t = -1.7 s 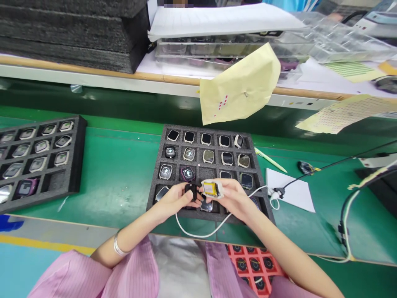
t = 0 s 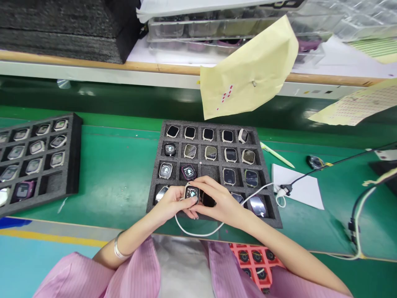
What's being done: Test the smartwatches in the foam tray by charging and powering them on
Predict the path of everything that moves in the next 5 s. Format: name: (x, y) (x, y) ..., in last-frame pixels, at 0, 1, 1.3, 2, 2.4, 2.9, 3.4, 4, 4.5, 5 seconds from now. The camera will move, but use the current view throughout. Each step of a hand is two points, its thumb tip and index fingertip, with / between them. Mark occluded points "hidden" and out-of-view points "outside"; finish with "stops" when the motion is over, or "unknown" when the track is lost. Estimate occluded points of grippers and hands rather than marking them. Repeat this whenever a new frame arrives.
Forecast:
black charging dock with white cable: hidden (197, 193) (210, 192) hidden hidden hidden (211, 199) (215, 201) hidden hidden
silver smartwatch: (192, 194) (209, 175) stops
silver smartwatch: (230, 176) (231, 177) (231, 177) (210, 195) (209, 199) (210, 201) (232, 178) stops
olive green smartwatch: (251, 177) (251, 177) (251, 177) (251, 177) (251, 177) (251, 177) (256, 179) (262, 182) (214, 197) (213, 202)
left hand: (202, 197)/(197, 202) (207, 199)/(206, 197) (222, 200)/(220, 194) (220, 202)/(216, 202) (220, 204)/(216, 209) (220, 205)/(211, 211) (224, 208)/(218, 208) (226, 210)/(221, 204) (226, 206)/(221, 199) (224, 207)/(218, 208)
right hand: (192, 204)/(187, 185) (223, 180)/(218, 171) (230, 183)/(230, 173) (209, 201)/(207, 190) (208, 208)/(207, 192) (209, 213)/(208, 194) (243, 181)/(240, 169) (254, 188)/(260, 178) (212, 205)/(209, 192) (211, 210)/(210, 194)

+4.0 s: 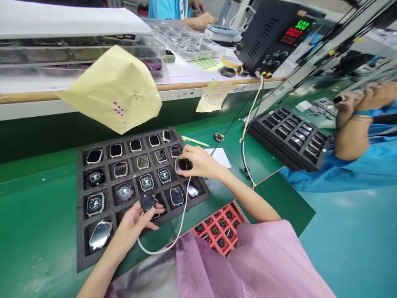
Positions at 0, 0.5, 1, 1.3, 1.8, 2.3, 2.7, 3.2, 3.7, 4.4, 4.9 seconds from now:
black charging dock with white cable: (148, 203) hidden hidden hidden hidden hidden hidden (151, 202) (161, 200) (163, 203) hidden
olive green smartwatch: (183, 166) (147, 199) (146, 204) (147, 205) (146, 205) (146, 219) (150, 204) (174, 170) (181, 167) stops
purple smartwatch: (194, 190) (194, 190) (194, 190) (194, 190) (194, 190) (194, 190) (194, 190) (194, 190) (191, 188) (179, 194) (158, 203)
left hand: (156, 206)/(157, 201) (154, 202)/(156, 196) (152, 205)/(153, 207) (152, 205)/(153, 207) (151, 206)/(152, 209) (146, 221)/(150, 226) (153, 204)/(155, 205) (161, 207)/(161, 202) (170, 206)/(169, 201) (177, 223)/(172, 204) (165, 204)/(165, 200)
right hand: (180, 173)/(181, 162) (148, 208)/(142, 197) (146, 213)/(143, 199) (144, 214)/(142, 199) (145, 218)/(141, 198) (150, 218)/(140, 209) (147, 216)/(141, 195) (171, 180)/(168, 165) (195, 191)/(187, 187) (182, 204)/(173, 184) (162, 208)/(151, 195)

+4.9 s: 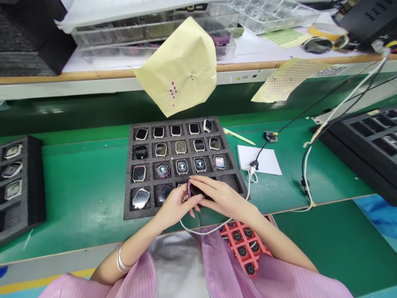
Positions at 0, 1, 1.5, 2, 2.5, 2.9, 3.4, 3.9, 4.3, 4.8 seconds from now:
purple smartwatch: (194, 191) (194, 191) (194, 192) (219, 185) (237, 181) (232, 185) (230, 184) stops
silver smartwatch: (210, 189) (210, 189) (210, 189) (210, 189) (210, 189) (210, 189) (212, 191) (190, 189) (189, 192) (190, 192)
left hand: (203, 194)/(201, 191) (201, 192)/(197, 196) (200, 194)/(197, 195) (204, 201)/(200, 195) (201, 196)/(201, 192) (201, 195)/(200, 192) (204, 208)/(199, 192) (200, 195)/(200, 190) stops
right hand: (198, 197)/(189, 182) (193, 204)/(189, 182) (194, 202)/(191, 184) (219, 196)/(214, 176) (235, 188)/(229, 171) (230, 192)/(222, 180) (215, 200)/(214, 186) (194, 194)/(186, 182) (193, 200)/(186, 182) (191, 201)/(187, 184)

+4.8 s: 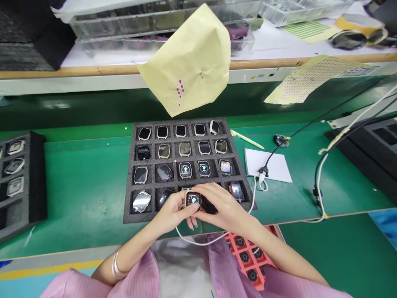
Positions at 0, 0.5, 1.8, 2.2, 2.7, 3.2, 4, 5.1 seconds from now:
black charging dock with white cable: hidden (185, 195) hidden hidden hidden hidden (144, 194) hidden
silver smartwatch: (193, 199) (214, 190) hidden (214, 186) stops
silver smartwatch: hidden hidden (164, 192) (163, 196) (168, 194) (172, 195) (187, 191) (178, 188)
purple smartwatch: (165, 197) (165, 197) (165, 197) (165, 197) (165, 197) (165, 197) (165, 197) (152, 199)
left hand: (203, 203)/(199, 203) (195, 206)/(192, 198) (175, 195)/(177, 189) (176, 198)/(176, 198) (178, 195)/(177, 199) (180, 197)/(181, 198) (149, 197)/(155, 193) (157, 201)/(159, 199)
right hand: (194, 209)/(191, 190) (212, 197)/(211, 181) (169, 197)/(163, 186) (169, 203)/(164, 188) (173, 206)/(168, 186) (176, 206)/(172, 188) (187, 199)/(183, 185) (150, 206)/(144, 191)

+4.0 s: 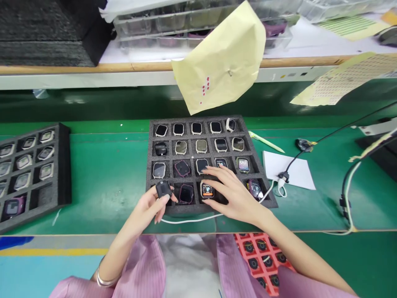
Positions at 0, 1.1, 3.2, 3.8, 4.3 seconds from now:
purple smartwatch: (186, 194) (167, 195) (170, 209) (175, 202) (177, 199)
left hand: (169, 192)/(172, 189) (176, 197)/(176, 196) unknown
right hand: (205, 198)/(201, 184) (170, 201)/(164, 186) (176, 205)/(168, 196) (176, 215)/(169, 190) (179, 211)/(170, 186)

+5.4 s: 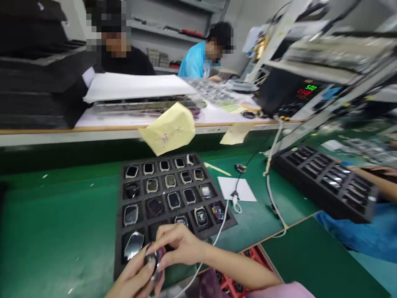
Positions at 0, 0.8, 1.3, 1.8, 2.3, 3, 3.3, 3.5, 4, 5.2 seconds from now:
black charging dock with white cable: hidden hidden hidden hidden (92, 262) (119, 270) outside (111, 270) (102, 257) hidden
purple smartwatch: (155, 262) (142, 247) (123, 258) (124, 254) (94, 248) (87, 246) stops
silver smartwatch: (133, 245) (133, 245) (133, 245) (133, 245) (133, 245) (133, 245) (133, 245) (129, 236) (132, 229) (125, 253)
left hand: (154, 256)/(161, 249) (145, 240)/(153, 233) (125, 263)/(137, 238) (125, 283)/(137, 242) (89, 261)/(107, 262) (114, 279)/(133, 280) outside (109, 285)/(126, 255) (110, 267)/(115, 251) (126, 250)/(133, 249)
right hand: (162, 277)/(146, 251) (143, 268)/(132, 238) (124, 280)/(114, 252) (129, 269)/(120, 250) (88, 288)/(86, 258) (97, 240)/(108, 225) (130, 247)/(138, 234) (129, 242)/(136, 233) (128, 238)/(131, 226) (127, 264)/(119, 242)

